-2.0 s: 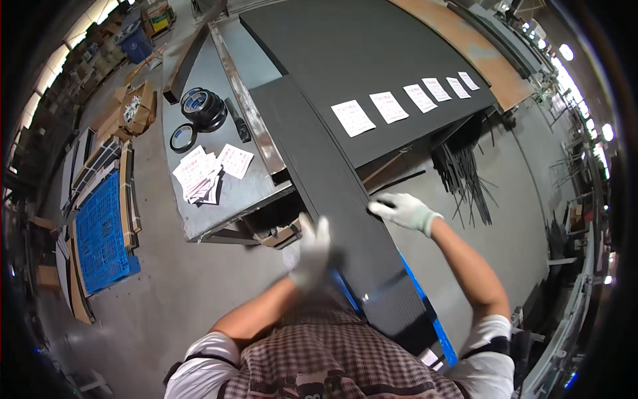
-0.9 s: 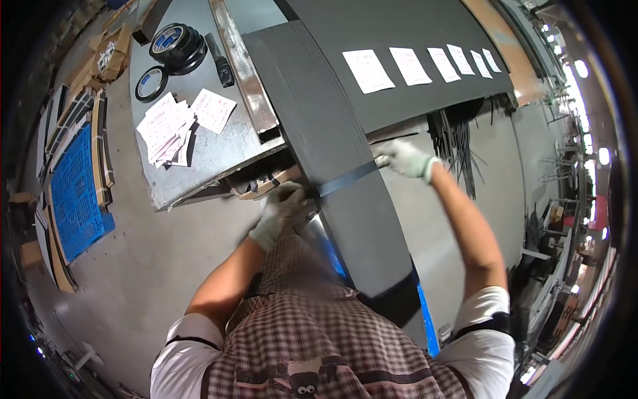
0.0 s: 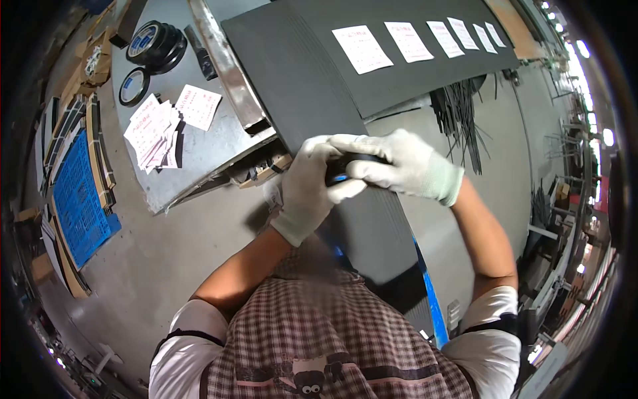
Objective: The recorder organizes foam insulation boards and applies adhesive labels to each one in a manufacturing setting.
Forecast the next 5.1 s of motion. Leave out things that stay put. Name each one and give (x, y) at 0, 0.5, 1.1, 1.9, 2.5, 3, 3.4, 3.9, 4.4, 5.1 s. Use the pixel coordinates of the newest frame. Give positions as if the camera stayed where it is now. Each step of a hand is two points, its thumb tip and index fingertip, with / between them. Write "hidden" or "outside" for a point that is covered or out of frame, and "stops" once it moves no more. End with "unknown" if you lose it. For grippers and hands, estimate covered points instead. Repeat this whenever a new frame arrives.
bundle of dark foam strips: (344, 199) (342, 167) (347, 199) (345, 193) (382, 276) (381, 276) (380, 274) (382, 286) (350, 263) (383, 292)
black tape roll: (354, 168) hidden hidden (424, 286) (433, 319) (412, 207) (396, 187) (398, 188) (467, 285) (403, 379)
left hand: (355, 182)/(338, 157) (307, 165)/(282, 144) (315, 158)/(302, 147) (296, 130)/(295, 125) (338, 213)/(313, 185) (330, 204)/(302, 178) (318, 188)/(300, 166) (307, 189)/(307, 172) (292, 182)/(295, 167) (306, 175)/(318, 169)
right hand: (361, 171)/(348, 143) (362, 137)/(365, 146) (353, 174)/(372, 158) (404, 319)/(414, 282) (419, 336)/(424, 312) (380, 223)/(386, 197) (367, 207)/(367, 181) (367, 198)/(363, 183) (460, 284)/(465, 274) (420, 387)/(416, 379)

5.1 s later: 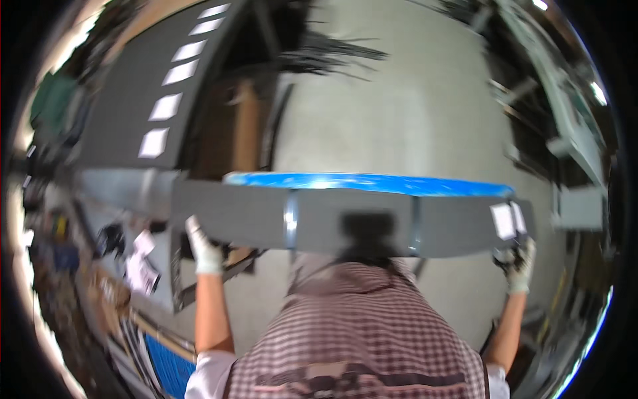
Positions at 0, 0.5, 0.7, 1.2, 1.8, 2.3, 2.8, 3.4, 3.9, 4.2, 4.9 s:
bundle of dark foam strips: (334, 219) (354, 205) (351, 208) (337, 208) (287, 210) stops
black tape roll: (506, 257) hidden hidden hidden (205, 165) (194, 146) (196, 178) (200, 216) (233, 162) (238, 143) (281, 161)
long square metal bar: (103, 219) (103, 219) (103, 219) (103, 219) (103, 219) (103, 219) (103, 219) (103, 219) (103, 219) (97, 215) (105, 170)
left hand: (189, 217)/(207, 207) (210, 214)/(213, 210) (243, 238)/(230, 239) (246, 220)/(233, 227) (210, 226)/(191, 226) (205, 242)/(210, 241) (244, 216)/(238, 200) (211, 225)/(212, 222) (225, 196)/(190, 187) (142, 205)/(127, 219) (156, 178)/(144, 187)
right hand: (530, 243)/(520, 241) (548, 244)/(541, 245) (538, 181)/(535, 174) (251, 185)/(259, 174) (205, 173)/(190, 160) (203, 164)/(206, 159) (233, 174)/(230, 177) (200, 221)/(180, 203) (231, 163)/(239, 159) (231, 146)/(240, 147) (270, 161)/(270, 164)

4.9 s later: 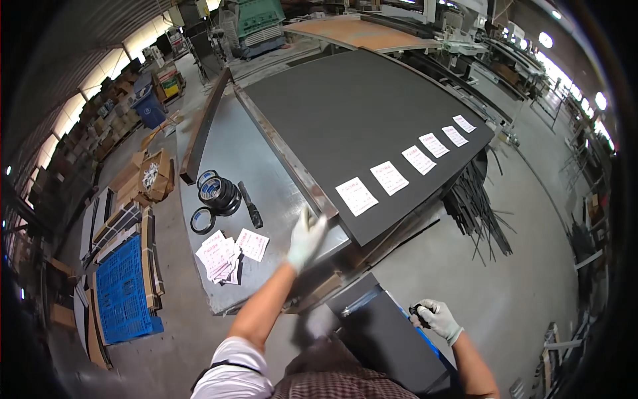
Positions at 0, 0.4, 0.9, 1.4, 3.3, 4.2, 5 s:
bundle of dark foam strips: (404, 359) (386, 331) (273, 205) (241, 156) (282, 166) stops
black tape roll: (421, 316) (403, 301) (375, 276) (325, 234) (390, 175) hidden (390, 252)
stack of dark foam strips: hidden hidden hidden hidden (320, 156) (328, 184) (328, 184)
white paper label with red print: (356, 197) (356, 197) (356, 197) (356, 197) (375, 230) (379, 226) (379, 226)
left hand: (322, 220)/(298, 206) (309, 261)/(321, 259) (311, 256)/(290, 244) (274, 200)/(276, 196) (408, 269)/(407, 264) (363, 275)/(364, 270) (399, 261)/(386, 243)
right hand: (415, 310)/(410, 308) (421, 366)/(423, 336) (362, 276)/(374, 266) (309, 241)/(321, 218) (387, 192)/(378, 183) (397, 251)/(389, 251) (402, 246)/(393, 233)

